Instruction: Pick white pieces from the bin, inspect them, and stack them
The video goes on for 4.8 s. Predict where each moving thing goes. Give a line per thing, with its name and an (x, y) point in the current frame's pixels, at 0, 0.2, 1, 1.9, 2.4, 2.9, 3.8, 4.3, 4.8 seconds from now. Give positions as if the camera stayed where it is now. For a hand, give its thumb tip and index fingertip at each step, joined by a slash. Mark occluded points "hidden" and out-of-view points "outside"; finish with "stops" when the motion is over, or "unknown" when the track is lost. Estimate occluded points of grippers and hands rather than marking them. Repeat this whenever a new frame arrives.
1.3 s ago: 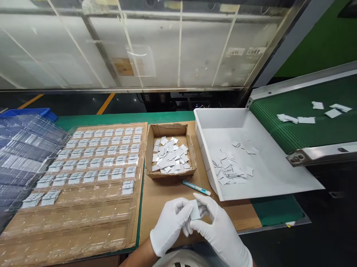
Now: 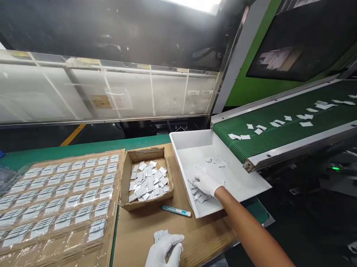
flat white piece: hidden (201, 181) (175, 241) (174, 242) (171, 230) (172, 229) (155, 209) hidden hidden
right hand: (192, 182)/(195, 183) (198, 185)/(198, 189) (179, 252)/(170, 226) (176, 252)/(171, 235) (172, 240)/(172, 226) (176, 232)/(173, 222) (185, 225)/(183, 212) (190, 181)/(192, 180) (190, 176)/(191, 174)

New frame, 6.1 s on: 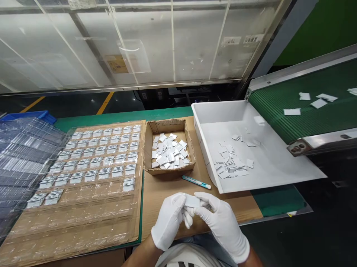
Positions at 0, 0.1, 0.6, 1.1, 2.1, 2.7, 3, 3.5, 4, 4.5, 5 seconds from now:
flat white piece: hidden hidden hidden hidden (192, 205) (196, 203) (197, 204) (196, 203) (196, 203) (168, 153) hidden
left hand: (186, 194)/(193, 209) (190, 197)/(195, 208) (169, 160)/(169, 154) (187, 196)/(186, 190) (194, 196)/(191, 210) (191, 196)/(191, 210) (194, 199)/(190, 213) (191, 197)/(191, 213) (190, 197)/(192, 216) (170, 157)/(168, 152) (187, 196)/(189, 187)
right hand: (196, 206)/(192, 196) (194, 208)/(191, 197) (226, 163)/(220, 159) (224, 165)/(223, 169) (193, 207)/(194, 200) (197, 203)/(193, 201) (194, 207)/(193, 200) (195, 209)/(195, 198) (194, 211)/(195, 200) (237, 163)/(233, 159) (221, 156)/(222, 155)

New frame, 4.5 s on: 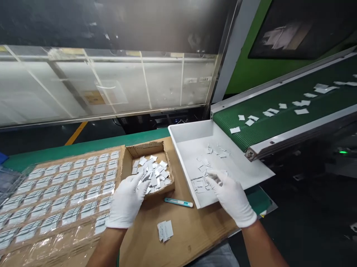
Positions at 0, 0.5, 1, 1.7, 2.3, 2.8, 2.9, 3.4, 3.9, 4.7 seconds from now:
flat white piece: hidden hidden hidden (177, 226) (177, 226) (179, 223) (177, 223) (177, 234) (177, 233) (178, 231)
left hand: (147, 181)/(146, 176) (167, 219)/(169, 209) (177, 220)/(177, 214) (174, 218)/(174, 238) (172, 218)/(178, 238) (174, 217)/(178, 232) (175, 217)/(176, 230) (176, 218)/(175, 239) (174, 216)/(174, 237) (177, 219)/(175, 236)
right hand: (206, 176)/(204, 172) (198, 170)/(199, 169) (197, 186)/(193, 187) (177, 232)/(177, 222) (179, 234)/(179, 222) (179, 230)/(181, 221) (179, 230)/(181, 224) (174, 249)/(172, 226) (174, 248)/(172, 226) (175, 214)/(177, 229)

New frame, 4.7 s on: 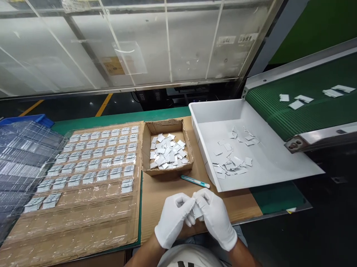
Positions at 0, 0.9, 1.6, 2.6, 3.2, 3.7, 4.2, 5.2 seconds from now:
flat white piece: (197, 208) (196, 209) (193, 200) (195, 203) (202, 227) (198, 229) (199, 227) (207, 222)
left hand: (198, 198)/(193, 211) (194, 194)/(196, 216) (187, 193)/(190, 200) (190, 201)/(193, 217) (196, 214)/(197, 232) (197, 210)/(196, 230) (196, 211)/(197, 232) (200, 217)/(198, 231)
right hand: (195, 192)/(195, 206) (199, 197)/(191, 202) (189, 211)/(194, 197) (195, 207)/(195, 196) (196, 237)/(204, 235) (196, 244)/(195, 218) (196, 241)/(197, 222) (194, 223)/(213, 221)

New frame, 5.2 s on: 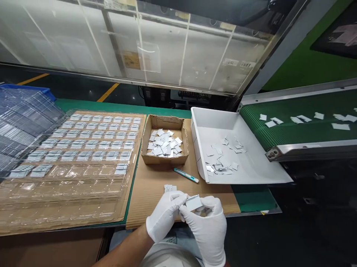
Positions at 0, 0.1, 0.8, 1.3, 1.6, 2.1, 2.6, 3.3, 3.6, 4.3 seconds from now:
flat white piece: (194, 203) (194, 205) (193, 209) (192, 209) (191, 208) (187, 207) (190, 207) (191, 208) (191, 206) (176, 192)
left hand: (189, 195)/(185, 209) (190, 198)/(186, 213) (188, 200)/(184, 215) (188, 198)/(184, 212) (187, 198)/(183, 211) (196, 219)/(188, 213) (189, 198)/(189, 211) (187, 198)/(193, 210) (188, 197)/(192, 211) (169, 200)/(172, 184)
right hand: (182, 204)/(198, 204) (182, 206)/(198, 207) (180, 210)/(196, 212) (180, 209)/(196, 212) (180, 208)/(195, 211) (184, 208)/(192, 210) (183, 204)/(195, 210) (182, 207)/(197, 214) (183, 207)/(195, 211) (174, 196)/(176, 188)

